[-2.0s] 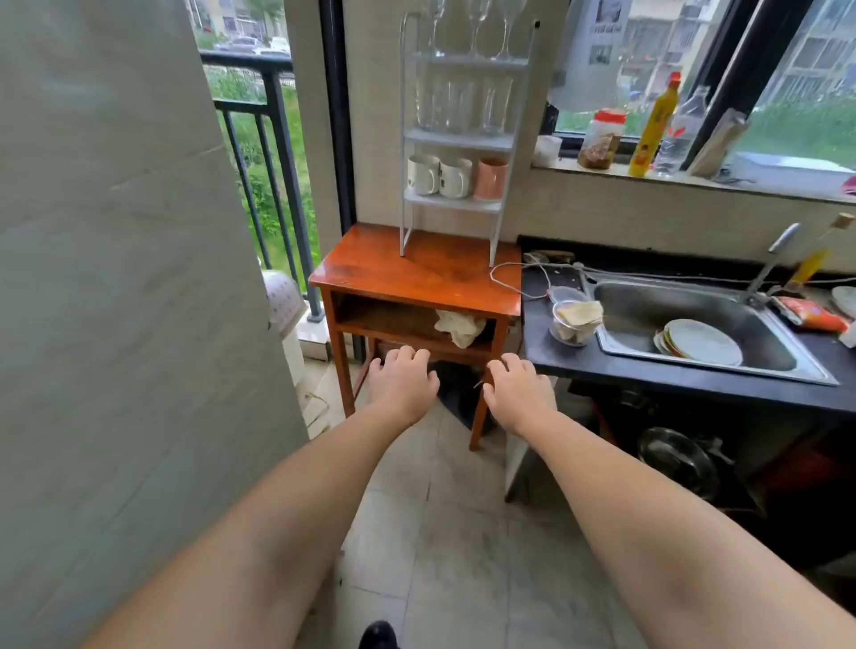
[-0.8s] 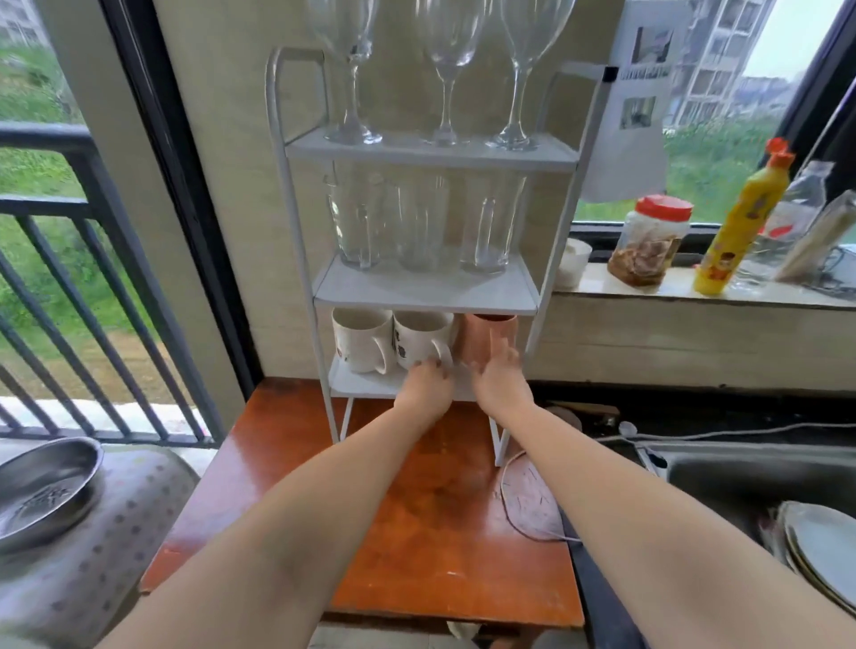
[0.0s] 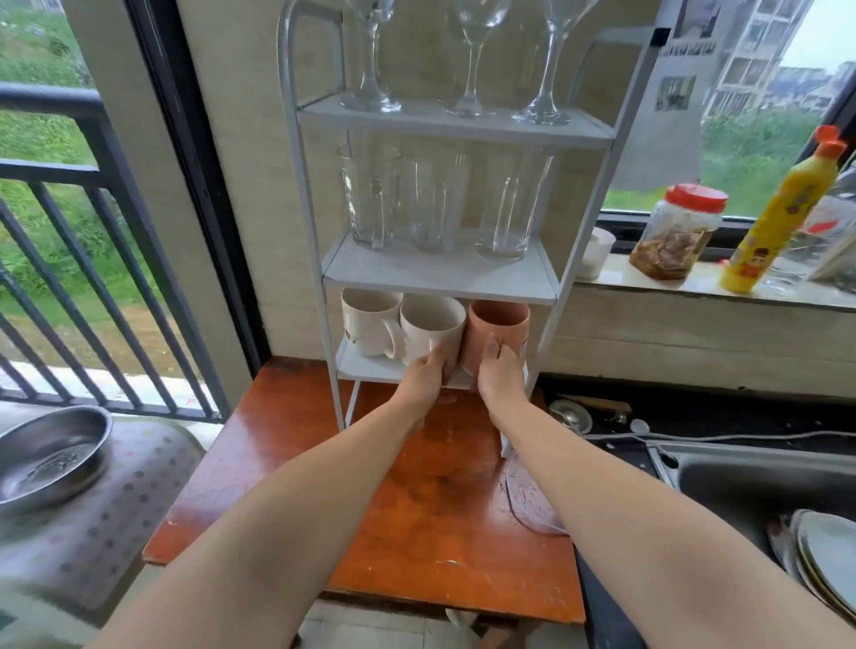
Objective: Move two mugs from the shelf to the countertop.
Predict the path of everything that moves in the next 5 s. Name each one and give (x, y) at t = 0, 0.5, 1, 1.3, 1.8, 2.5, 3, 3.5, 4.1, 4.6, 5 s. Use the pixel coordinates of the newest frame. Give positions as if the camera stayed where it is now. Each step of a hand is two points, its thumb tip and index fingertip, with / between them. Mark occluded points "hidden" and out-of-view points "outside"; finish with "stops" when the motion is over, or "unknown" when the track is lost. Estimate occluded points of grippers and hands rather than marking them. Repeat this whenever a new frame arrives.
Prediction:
pink ceramic mug: (495, 335) (506, 408) outside hidden hidden hidden hidden hidden hidden hidden hidden
white ceramic mug: (432, 331) (424, 406) outside outside hidden hidden hidden hidden hidden hidden hidden
left hand: (437, 338)/(454, 368) (425, 419)/(423, 471) outside outside unknown
right hand: (498, 335)/(477, 349) (511, 412)/(483, 428) outside unknown

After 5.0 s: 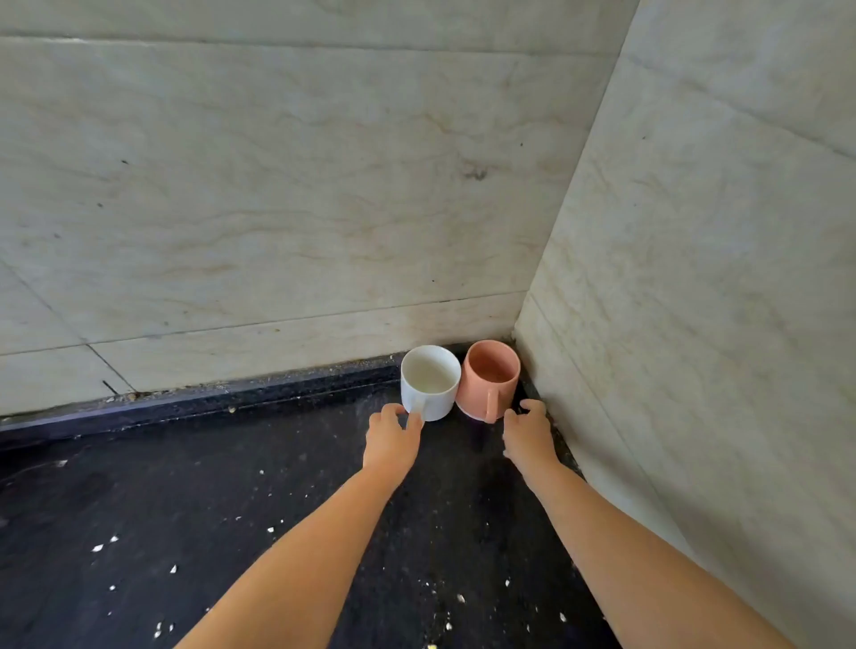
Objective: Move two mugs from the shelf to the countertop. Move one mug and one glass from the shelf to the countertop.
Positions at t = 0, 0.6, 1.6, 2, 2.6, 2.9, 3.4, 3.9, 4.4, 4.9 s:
left hand: (415, 406)/(403, 407) (263, 530)/(249, 485) unknown
right hand: (509, 409)/(517, 401) (361, 506)/(348, 455) unknown

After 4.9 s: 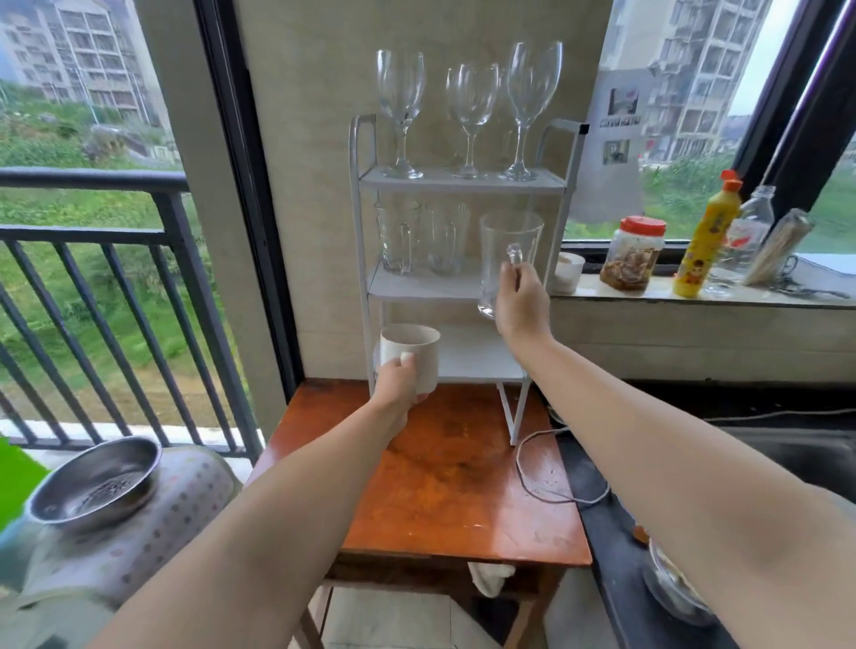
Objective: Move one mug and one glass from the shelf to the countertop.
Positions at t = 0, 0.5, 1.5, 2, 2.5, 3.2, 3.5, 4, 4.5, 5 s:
white ceramic mug: (409, 355) (546, 485) hidden hidden hidden hidden hidden hidden hidden hidden
tall clear glass mug: (507, 261) (716, 466) hidden hidden hidden hidden hidden hidden hidden hidden
left hand: (409, 359)/(412, 359) (547, 495)/(544, 487) unknown
right hand: (509, 263)/(501, 284) (736, 476)/(715, 505) unknown

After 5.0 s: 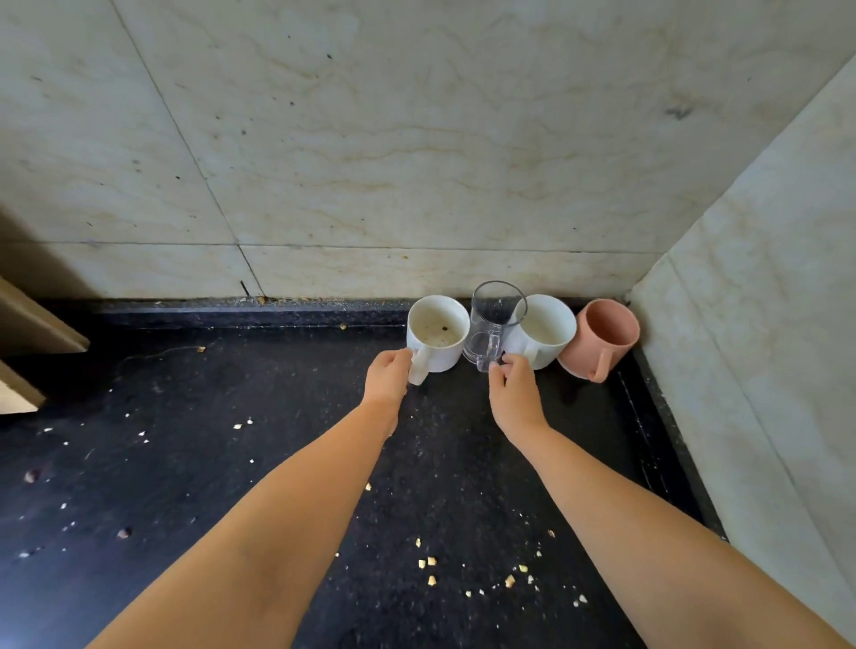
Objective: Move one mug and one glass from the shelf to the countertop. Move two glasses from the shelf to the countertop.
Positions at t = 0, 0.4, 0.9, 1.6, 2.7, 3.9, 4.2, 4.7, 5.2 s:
left hand: (407, 353)/(416, 357) (354, 396)/(345, 380) outside unknown
right hand: (493, 359)/(497, 355) (441, 397)/(431, 370) (170, 628)/(133, 589) unknown

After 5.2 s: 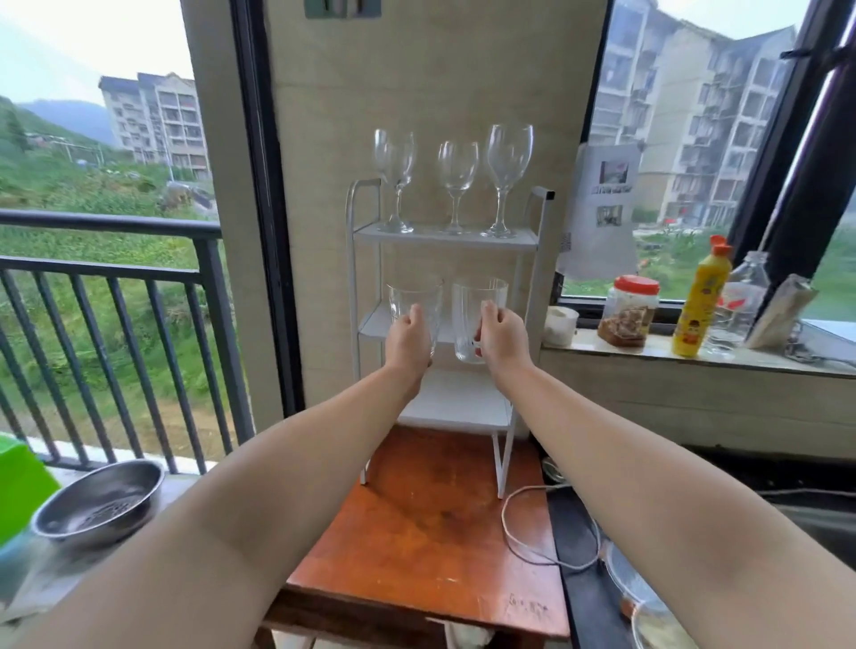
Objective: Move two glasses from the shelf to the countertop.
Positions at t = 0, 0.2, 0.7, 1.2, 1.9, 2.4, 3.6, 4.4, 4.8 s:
patterned clear glass mug: (415, 312) (421, 332) (428, 601) outside hidden hidden hidden hidden hidden
ribbed clear glass mug: (476, 317) (495, 338) (547, 641) outside hidden hidden hidden hidden hidden
left hand: (418, 310)/(426, 328) (422, 331)/(428, 357) (422, 616)/(449, 636) outside unknown
right hand: (487, 301)/(476, 331) (508, 325)/(497, 359) (569, 633)/outside unknown

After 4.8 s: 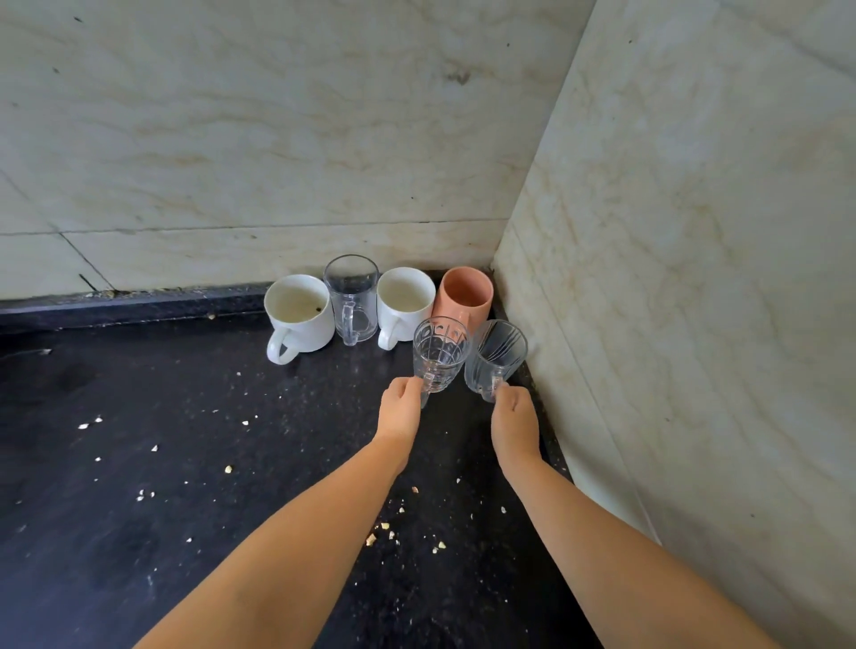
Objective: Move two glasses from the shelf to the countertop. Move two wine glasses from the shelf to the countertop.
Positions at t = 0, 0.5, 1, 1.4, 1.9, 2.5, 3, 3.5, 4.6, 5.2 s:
left hand: (419, 385)/(428, 387) (350, 529)/(349, 486) outside unknown
right hand: (502, 384)/(492, 399) (463, 516)/(457, 461) outside unknown

